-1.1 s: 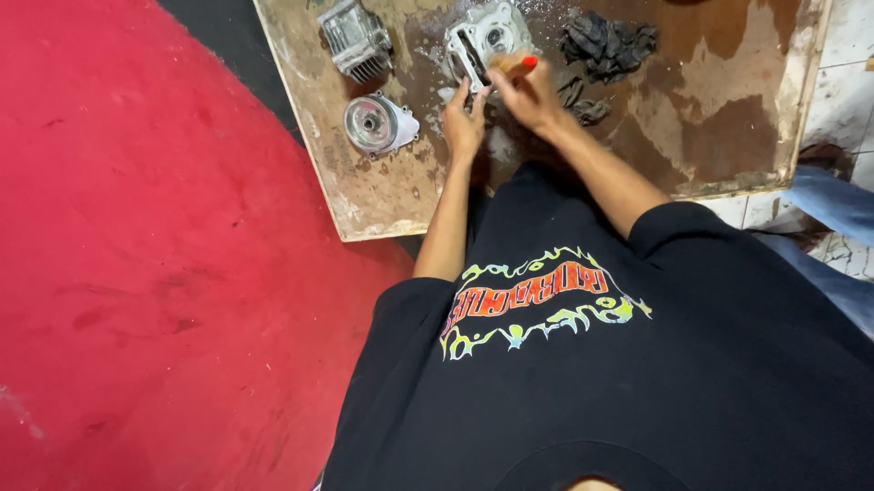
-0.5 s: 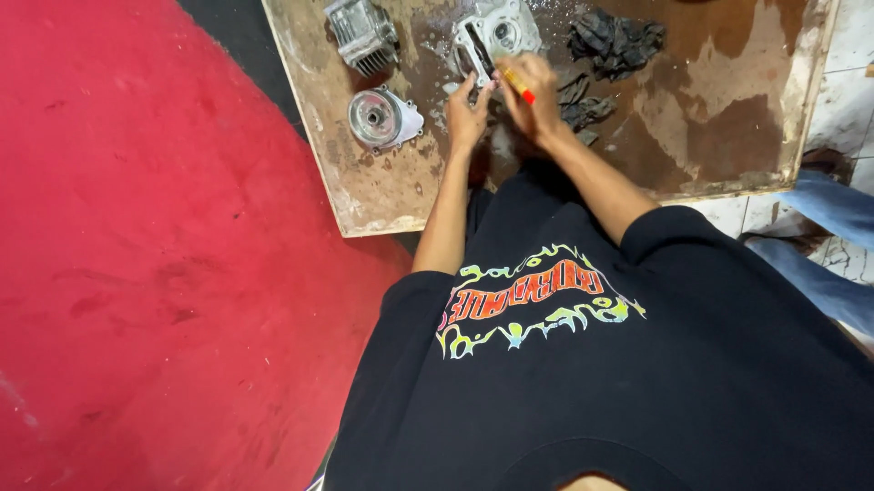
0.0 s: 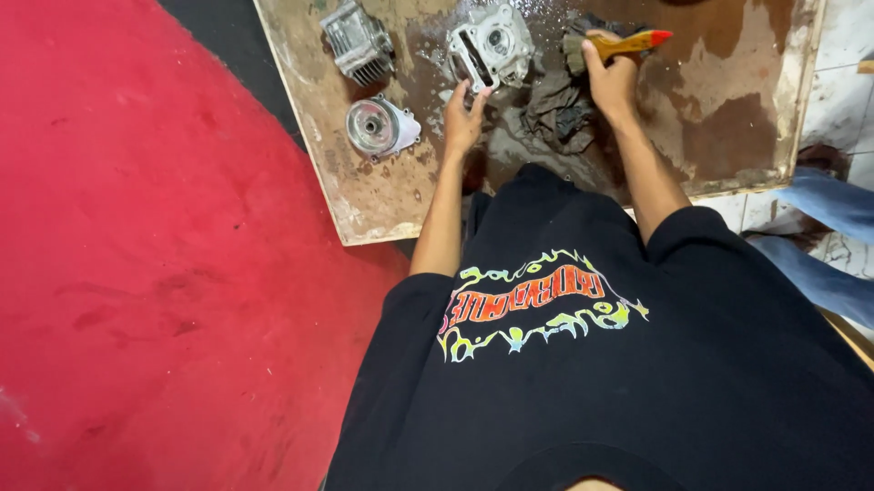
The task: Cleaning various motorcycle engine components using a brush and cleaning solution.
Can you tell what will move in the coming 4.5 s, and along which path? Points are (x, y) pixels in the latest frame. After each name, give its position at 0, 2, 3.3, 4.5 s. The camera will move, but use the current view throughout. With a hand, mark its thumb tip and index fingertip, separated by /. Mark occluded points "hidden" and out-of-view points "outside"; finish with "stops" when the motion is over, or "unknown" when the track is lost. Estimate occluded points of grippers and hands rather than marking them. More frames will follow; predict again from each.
yellow paintbrush with red tip: (617, 45) hidden (560, 1) outside
finned aluminium cylinder head: (490, 48) (492, 65) (476, 50) (475, 64)
left hand: (488, 89)/(472, 78) (482, 47)/(467, 60) (492, 59)/(437, 52) (502, 104)/(451, 29)

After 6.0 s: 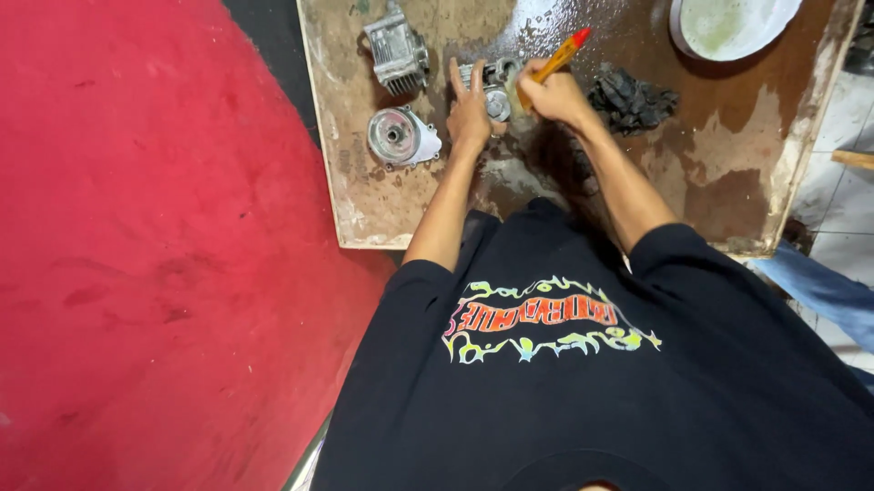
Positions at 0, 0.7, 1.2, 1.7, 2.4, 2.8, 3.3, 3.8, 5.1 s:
yellow paintbrush with red tip: (549, 68) (552, 37) (545, 58) (573, 71) (561, 113) (540, 106) (537, 95) (542, 84) (521, 30)
finned aluminium cylinder head: (492, 90) (489, 87) (490, 94) (507, 89) (521, 83) (520, 68) (523, 72) (516, 66) (515, 76)
left hand: (495, 128)/(480, 60) (498, 130)/(478, 60) (502, 131)/(480, 62) (528, 121)/(483, 62) (513, 94)/(499, 84) (508, 89)/(498, 86) (502, 98)/(504, 88) (500, 93)/(502, 92) (497, 110)/(499, 107)
right hand: (525, 69)/(523, 75) (532, 37)/(529, 42) (525, 50)/(524, 56) (550, 70)/(554, 76) (548, 113)/(556, 105) (525, 93)/(529, 93) (520, 92)/(528, 95) (522, 82)/(528, 88) (525, 36)/(521, 36)

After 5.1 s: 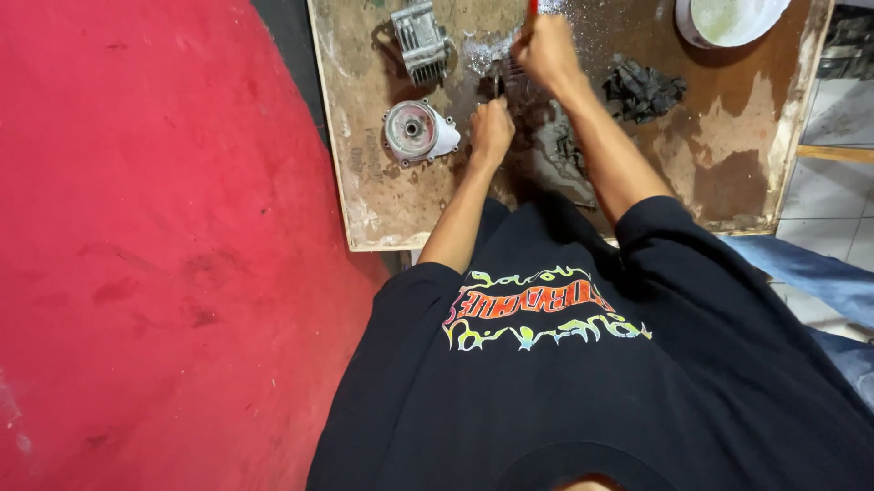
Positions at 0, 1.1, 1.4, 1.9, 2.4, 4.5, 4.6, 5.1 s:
yellow paintbrush with red tip: (529, 27) (548, 34) (498, 53) (625, 57) (606, 85) hidden (732, 73) (575, 105)
finned aluminium cylinder head: (522, 74) (523, 88) (533, 82) (521, 89) (517, 89) (519, 101) (514, 103) (507, 97)
left hand: (503, 108)/(505, 105) (507, 116)/(500, 108) (501, 115)/(497, 116) (532, 111)/(491, 92) (536, 118)/(511, 67) (530, 135)/(509, 80) (529, 135)/(506, 80) (522, 126)/(502, 72)
right hand: (533, 33)/(528, 34) (539, 43)/(542, 50) (490, 64)/(494, 71) (596, 49)/(601, 47) (570, 87)/(569, 89) unknown

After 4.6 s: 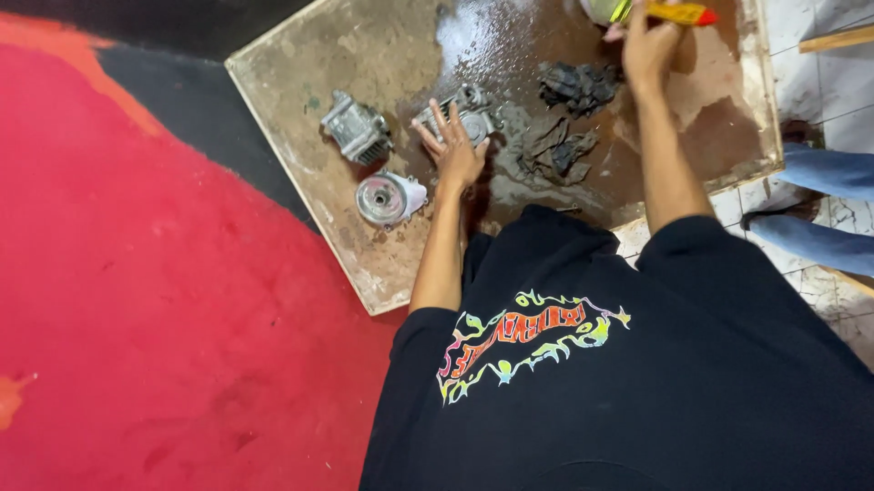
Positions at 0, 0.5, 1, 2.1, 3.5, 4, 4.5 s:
yellow paintbrush with red tip: (658, 11) (516, 100) (497, 64) (508, 72) (507, 95) (515, 72) (488, 77)
right hand: (636, 1)/outside (498, 106)/(496, 98) (478, 66)/(474, 52) (501, 74)/(500, 77) (486, 109)/(483, 99) (503, 61)/(508, 75) (492, 54)/(487, 67)

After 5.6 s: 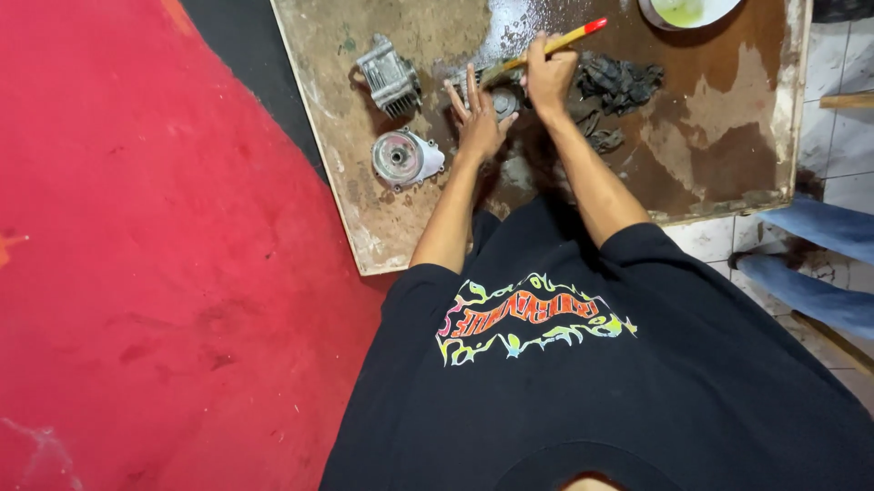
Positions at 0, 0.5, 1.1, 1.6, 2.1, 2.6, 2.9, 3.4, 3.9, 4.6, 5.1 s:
yellow paintbrush with red tip: (544, 49) (536, 55) (542, 50) (551, 48) (553, 57) (547, 61) (552, 57) (542, 46) (545, 41) (533, 34) (533, 40)
finned aluminium cylinder head: (489, 93) (486, 95) (486, 90) (485, 86) (480, 85) (479, 90) (479, 92) (477, 91) (477, 88) (484, 69) (484, 73)
left hand: (517, 116)/(484, 81) (513, 115)/(480, 78) (513, 114)/(479, 70) (511, 111)/(476, 73) (508, 111)/(474, 69) (506, 113)/(471, 71) (504, 113)/(470, 72) (504, 114)/(469, 73) (507, 108)/(470, 67) (513, 94)/(474, 53) (512, 96)/(475, 59)
right hand: (542, 34)/(528, 55) (535, 39)/(528, 55) (544, 34)/(534, 52) (551, 32)/(541, 47) (553, 37)/(548, 55) (529, 52)/(525, 55) (532, 57)/(538, 46) (519, 45)/(522, 35) (517, 40)/(515, 30) stops

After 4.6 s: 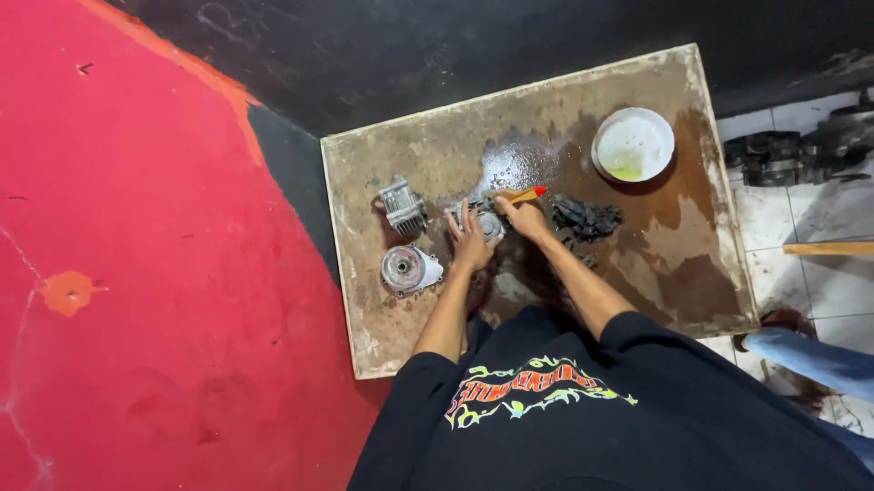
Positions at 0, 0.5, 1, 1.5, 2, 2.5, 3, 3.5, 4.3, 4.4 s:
yellow paintbrush with red tip: (516, 198) (516, 202) (528, 197) (526, 216) (537, 229) (551, 227) (542, 214) (515, 222) (647, 188) (649, 184)
finned aluminium cylinder head: (479, 220) (479, 222) (476, 219) (476, 224) (471, 229) (465, 234) (468, 231) (461, 240) (466, 233) (465, 232)
left hand: (502, 238)/(472, 208) (502, 240)/(472, 213) (501, 233)/(468, 213) (490, 232)/(478, 222) (493, 235)/(449, 235) (486, 239)/(443, 243) (481, 239)/(443, 247) (465, 246)/(439, 251) (464, 230)/(438, 240) (465, 228)/(437, 240)
right hand: (500, 197)/(500, 193) (501, 199)/(505, 192) (515, 196)/(517, 199) (513, 213)/(513, 210) (522, 226)/(524, 223) (535, 222)/(534, 223) (526, 215)/(528, 217) (501, 223)/(501, 223) (642, 186)/(645, 177) (639, 190)/(641, 179)

